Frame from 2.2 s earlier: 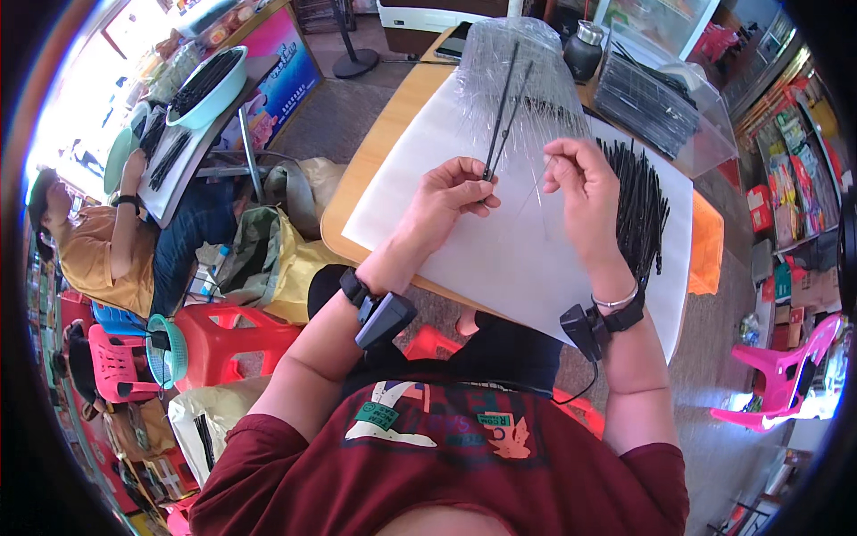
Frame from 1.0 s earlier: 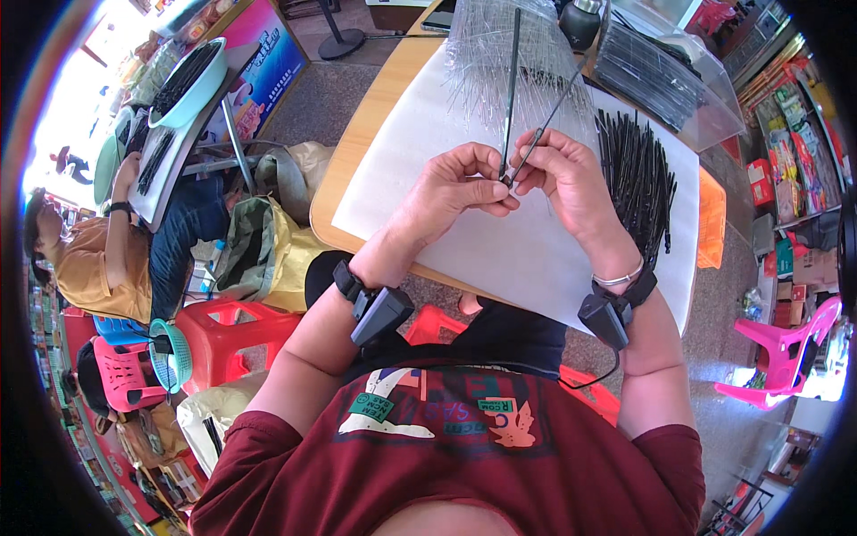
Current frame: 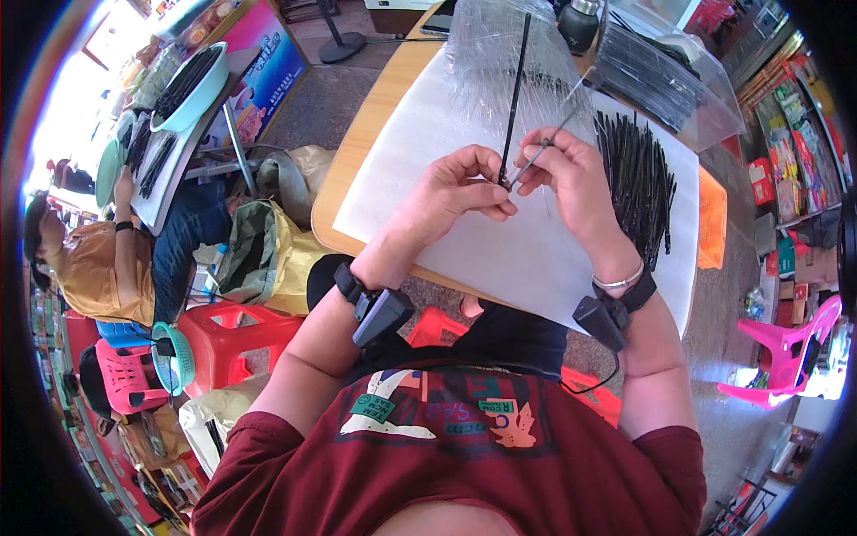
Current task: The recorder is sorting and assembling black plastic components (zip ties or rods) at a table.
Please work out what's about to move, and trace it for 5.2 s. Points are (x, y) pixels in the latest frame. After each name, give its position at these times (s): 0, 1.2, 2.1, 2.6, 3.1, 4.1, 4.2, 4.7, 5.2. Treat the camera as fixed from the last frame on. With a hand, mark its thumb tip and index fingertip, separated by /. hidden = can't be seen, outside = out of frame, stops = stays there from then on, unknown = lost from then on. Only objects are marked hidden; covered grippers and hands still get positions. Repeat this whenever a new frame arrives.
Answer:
black hinged plastic rod: (512, 131) (523, 136) (509, 132) (515, 129) (519, 163) hidden hidden hidden hidden
single clear plastic sleeve: (556, 131) (580, 139) (563, 126) (558, 125) hidden hidden hidden hidden hidden
left hand: (500, 190)/(499, 178) (525, 191)/(516, 189) (522, 180)/(521, 167) (517, 178)/(516, 169) (516, 177)/(515, 166) (640, 175)/(602, 168) (647, 176)/(608, 166) (643, 192)/(626, 173) (639, 194)/(626, 151)
right hand: (534, 148)/(521, 149) (537, 166)/(527, 163) (541, 153)/(536, 152) (535, 147)/(532, 154) (535, 158)/(542, 160) (655, 162)/(657, 189) (652, 155)/(650, 184) (643, 157)/(627, 172) (637, 160)/(623, 159)

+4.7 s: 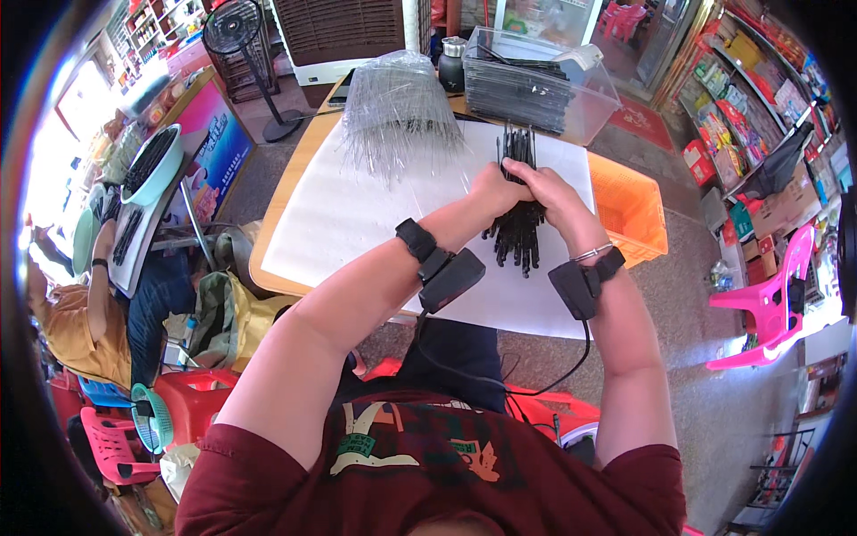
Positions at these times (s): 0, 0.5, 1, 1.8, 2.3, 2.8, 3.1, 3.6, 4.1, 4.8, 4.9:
bundle of sleeved black rods: (516, 198) (508, 200) (525, 155) (517, 164) (533, 165) (536, 158) (532, 161) (537, 168) (518, 190) (509, 207) (508, 200)
left hand: (531, 195)/(516, 184) (524, 196)/(506, 164) (535, 202)/(506, 129) (518, 219)/(507, 155) (529, 225)/(523, 186) (531, 225)/(511, 166) (531, 239)/(511, 182) (527, 243)/(514, 187) (526, 252)/(521, 203) (525, 268)/(529, 194) (529, 270)/(528, 191)
right hand: (512, 161)/(509, 181) (503, 164)/(496, 169) (503, 170)/(540, 120) (494, 182)/(526, 117) (507, 178)/(540, 121) (506, 171)/(547, 124) (511, 178)/(540, 127) (513, 177)/(528, 143) (507, 209)/(528, 156) (515, 206)/(531, 167) (524, 199)/(537, 158)

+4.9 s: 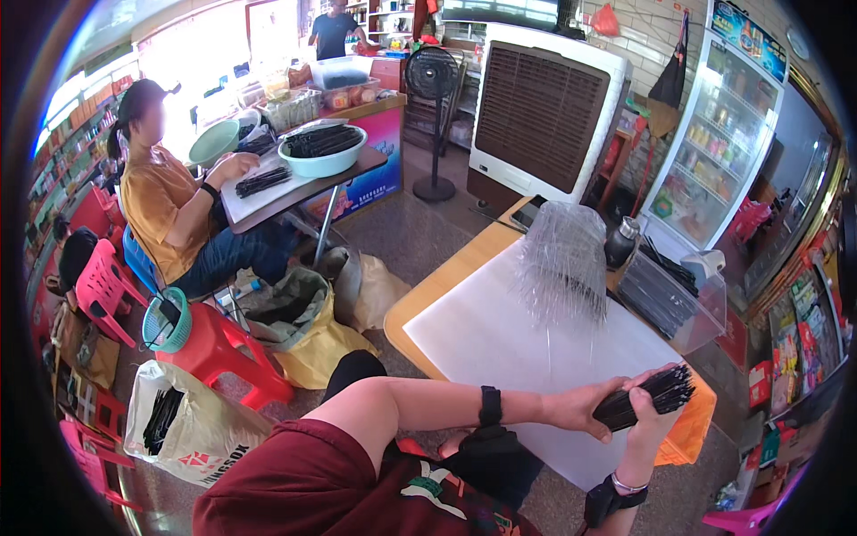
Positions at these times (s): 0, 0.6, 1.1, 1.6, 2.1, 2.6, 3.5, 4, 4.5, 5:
bundle of sleeved black rods: (643, 398) (730, 281) (669, 250) (670, 262) stops
white foam sheet: (542, 351) (542, 351) (542, 351) (542, 351) (542, 351) (542, 351) (549, 373) (545, 374) (538, 367) (536, 368)
left hand: (605, 441)/(635, 381) (523, 346)/(528, 329) (490, 338)/(493, 332) (490, 339)/(493, 333) (489, 337)/(492, 332) (497, 332)/(498, 328) (494, 275)/(481, 269) (487, 275)/(478, 266) (475, 270)/(467, 267) (474, 268)/(464, 261)
right hand: (637, 392)/(659, 366) (729, 261)/(742, 250) (664, 253)/(670, 231) (655, 252)/(656, 238) (704, 262)/(693, 273) (670, 257)/(672, 253) (665, 380)/(680, 380) (665, 383)/(681, 378) (658, 372)/(673, 365) (638, 338)/(646, 329)

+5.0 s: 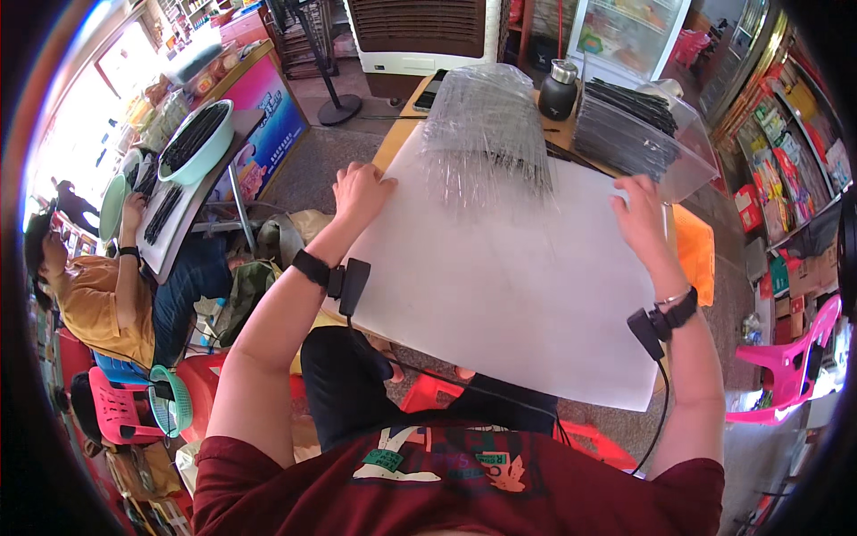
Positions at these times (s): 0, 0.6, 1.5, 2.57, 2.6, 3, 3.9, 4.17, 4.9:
white foam sheet: (509, 268) (499, 273) (506, 264) (484, 273) (481, 275) (489, 247) stops
left hand: (390, 184)/(377, 181) (415, 142)/(403, 150) (394, 137)/(383, 140) (367, 229)/(347, 207) (365, 233)/(347, 211) (349, 265)/(334, 240) (344, 270)/(332, 246) stops
right hand: (616, 197)/(621, 184) (539, 144)/(549, 154) (524, 149)/(533, 149) (580, 247)/(598, 217) (583, 246)/(601, 217) (472, 264)/(461, 240) (456, 187)/(465, 171) (478, 192)/(481, 172) (509, 271)/(503, 247)

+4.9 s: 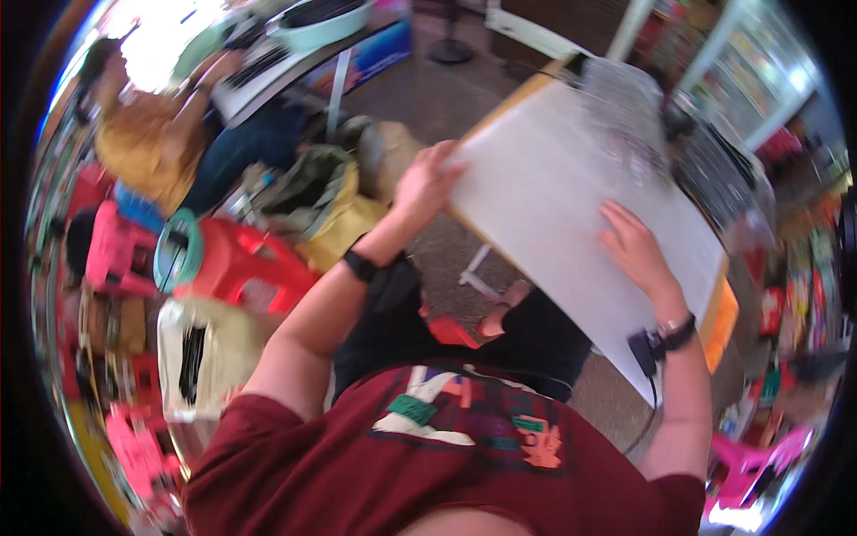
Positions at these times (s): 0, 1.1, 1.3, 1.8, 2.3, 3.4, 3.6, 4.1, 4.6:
yellow woven sack with green lining: (315, 201) (318, 200) (322, 207) (337, 229) (349, 232) (346, 231) (363, 243) (342, 231) (352, 225)
left hand: (460, 165)/(448, 144) (317, 209)/(313, 204) (329, 232)/(331, 231) (362, 277)/(363, 269) (312, 250)/(295, 237) (362, 236)/(361, 235) (364, 249)/(363, 253) (362, 255)/(359, 255) (326, 245)/(326, 240)
right hand: (606, 231)/(607, 210) (390, 260)/(388, 255) (374, 242)/(373, 239) (378, 223)/(401, 209) (394, 231)/(398, 225) (395, 223)/(394, 203) (400, 231)/(401, 217) (366, 215)/(371, 193) (372, 226)/(372, 199)

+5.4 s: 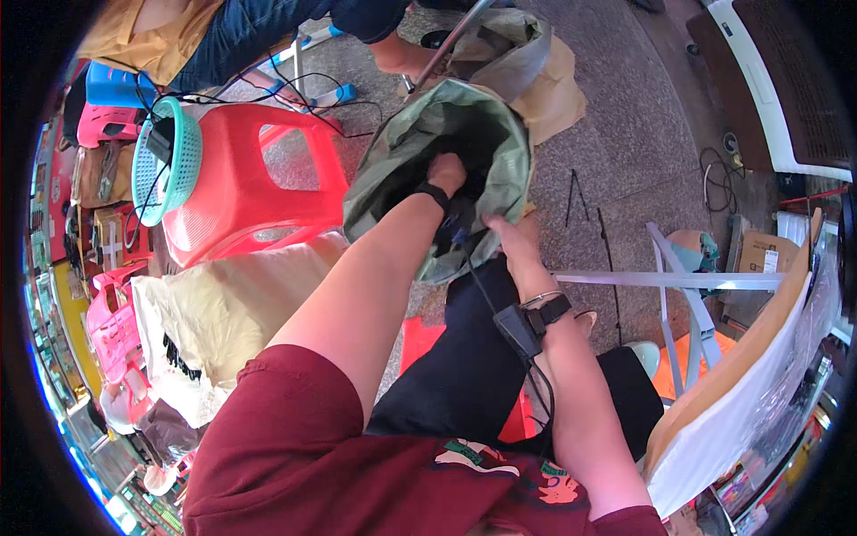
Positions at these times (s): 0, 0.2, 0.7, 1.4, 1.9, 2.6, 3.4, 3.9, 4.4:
yellow woven sack with green lining: (439, 181) (434, 185) (455, 204) (465, 207) (467, 211) (474, 212) (461, 230) (456, 262) (439, 249)
bunch of loose black rods: hidden hidden hidden hidden hidden hidden (462, 192) (417, 224) (296, 276)
left hand: (456, 170)/(454, 171) (436, 184)/(434, 183) (444, 207)/(440, 204) (473, 215)/(470, 212) (479, 224)/(476, 220) (479, 232)/(476, 228) (442, 224)/(441, 209) (394, 246)/(375, 173) (330, 373)/(373, 164)
right hand: (492, 214)/(505, 207) (502, 235)/(504, 228) (522, 295)/(520, 284) (517, 315)/(518, 304) (515, 314)/(516, 305) (515, 309)/(515, 301) (522, 284)/(521, 270) (517, 273)/(520, 262) (512, 300)/(516, 284)

